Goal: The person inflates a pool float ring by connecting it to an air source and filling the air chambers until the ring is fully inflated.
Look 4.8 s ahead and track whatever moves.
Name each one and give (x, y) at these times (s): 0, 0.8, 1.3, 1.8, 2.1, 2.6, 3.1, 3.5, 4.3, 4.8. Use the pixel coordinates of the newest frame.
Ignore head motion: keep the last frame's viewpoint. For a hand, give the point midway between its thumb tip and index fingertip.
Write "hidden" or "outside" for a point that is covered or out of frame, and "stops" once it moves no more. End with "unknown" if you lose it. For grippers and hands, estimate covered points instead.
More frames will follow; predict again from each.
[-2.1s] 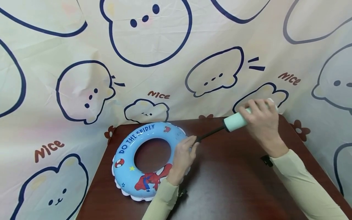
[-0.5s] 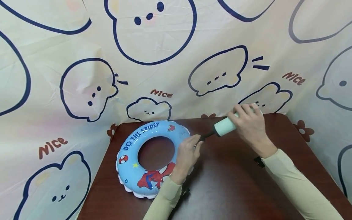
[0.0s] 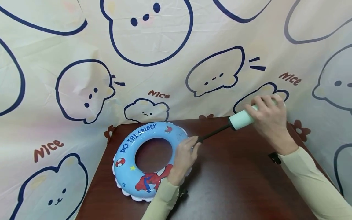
mint green hand pump with black nozzle: (240, 120) (215, 131) (212, 132) (224, 129) (228, 128) (234, 125) (228, 128) (217, 130) (212, 131) (211, 131)
left hand: (198, 141) (198, 141) (196, 140) (198, 141) (199, 141) (199, 141) (199, 141) (198, 141) (196, 140) (187, 144)
right hand: (246, 107) (214, 124) (211, 125) (229, 119) (234, 116) (242, 112) (235, 116) (217, 121) (210, 123) (211, 123)

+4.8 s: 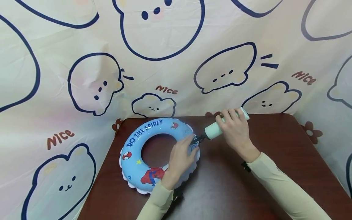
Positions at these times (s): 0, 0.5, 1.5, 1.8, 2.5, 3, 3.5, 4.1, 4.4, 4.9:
mint green hand pump with black nozzle: (218, 128) (219, 128) (219, 130) (219, 134) (215, 130) (213, 125) (211, 126) (211, 126) (218, 118) (219, 114)
left hand: (193, 141) (182, 151) stops
right hand: (218, 120) (221, 117) (214, 131) (197, 141) (186, 142) (186, 141) (185, 142) (185, 142) (188, 136) (194, 136)

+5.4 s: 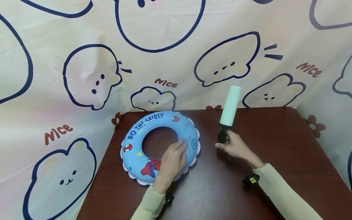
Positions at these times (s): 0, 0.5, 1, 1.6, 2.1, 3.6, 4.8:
mint green hand pump with black nozzle: (228, 116) (244, 124) (251, 131) stops
right hand: (215, 142) (238, 147) (250, 152) (248, 155) (247, 142) (185, 134) (185, 140)

